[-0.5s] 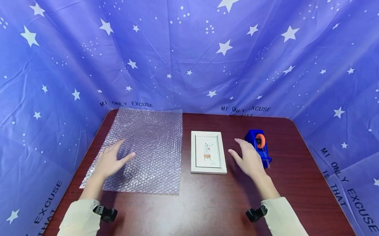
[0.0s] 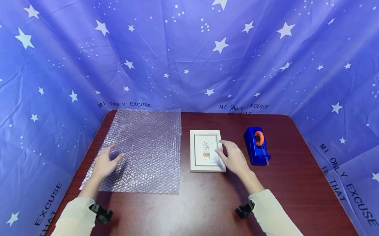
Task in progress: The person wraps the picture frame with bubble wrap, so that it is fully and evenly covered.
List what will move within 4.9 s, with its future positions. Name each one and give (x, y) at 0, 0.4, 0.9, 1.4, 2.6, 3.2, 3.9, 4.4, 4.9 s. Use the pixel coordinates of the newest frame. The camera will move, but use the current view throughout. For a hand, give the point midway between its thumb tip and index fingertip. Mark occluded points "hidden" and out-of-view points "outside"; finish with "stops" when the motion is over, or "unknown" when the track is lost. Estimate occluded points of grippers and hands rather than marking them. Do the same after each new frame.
left hand: (120, 149) (112, 148) (101, 146) (100, 148) (104, 147) (104, 148) (103, 148) (111, 143) (141, 139)
right hand: (221, 146) (207, 147) (191, 147) (184, 146) (182, 158) (184, 156) (186, 151) (207, 147) (226, 147)

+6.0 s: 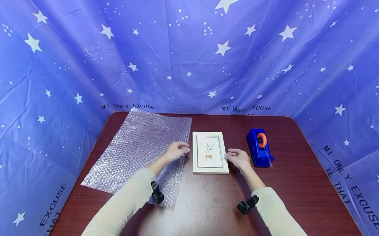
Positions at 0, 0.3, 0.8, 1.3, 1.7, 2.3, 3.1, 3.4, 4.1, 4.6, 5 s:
white picture frame: (210, 152) (210, 152) (210, 152) (210, 152) (210, 152) (210, 152) (210, 151) (209, 151) (207, 146) (201, 140) (190, 138)
left hand: (191, 149) (195, 150) (195, 150) (196, 151) (195, 153) (195, 153) (197, 151) (196, 151) (193, 146) (185, 141) (173, 140)
right hand: (229, 154) (230, 155) (229, 155) (228, 155) (228, 156) (227, 156) (228, 156) (227, 156) (226, 150) (220, 144) (210, 142)

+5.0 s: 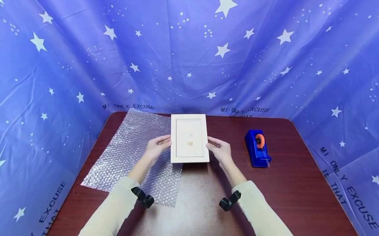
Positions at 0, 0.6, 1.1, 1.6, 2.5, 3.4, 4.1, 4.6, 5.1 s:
white picture frame: (189, 138) (172, 141) (157, 144) (149, 149) (149, 151) stops
left hand: (173, 139) (155, 144) (140, 148) (132, 154) (134, 156) stops
right hand: (209, 142) (192, 143) (177, 144) (169, 150) (169, 151) stops

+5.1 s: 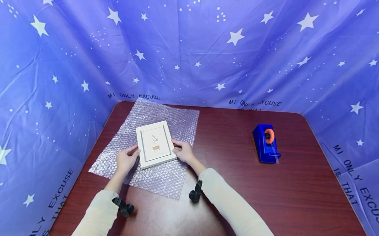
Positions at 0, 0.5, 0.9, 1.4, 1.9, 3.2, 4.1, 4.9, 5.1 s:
left hand: (140, 148) (142, 147) (142, 148) (149, 162) (153, 176) (154, 175) (149, 161) (148, 157) (148, 157)
right hand: (175, 146) (177, 146) (179, 147) (181, 161) (183, 169) (180, 156) (180, 149) (179, 147) (178, 145)

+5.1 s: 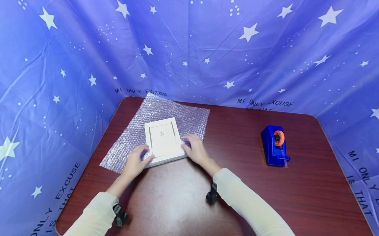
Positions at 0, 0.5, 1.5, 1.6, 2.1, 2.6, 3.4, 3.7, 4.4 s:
right hand: (183, 143) (176, 151) (174, 151) (174, 151) (174, 150) (177, 148) (176, 148) stops

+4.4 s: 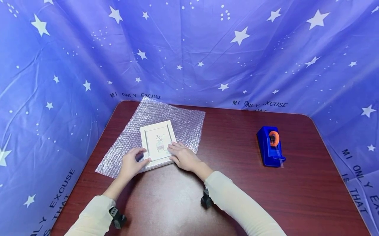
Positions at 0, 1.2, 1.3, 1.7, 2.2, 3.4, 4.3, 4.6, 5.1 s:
left hand: (149, 156) (150, 155) (150, 155) (150, 155) (143, 133) (141, 110) (151, 118) (151, 126) (156, 147)

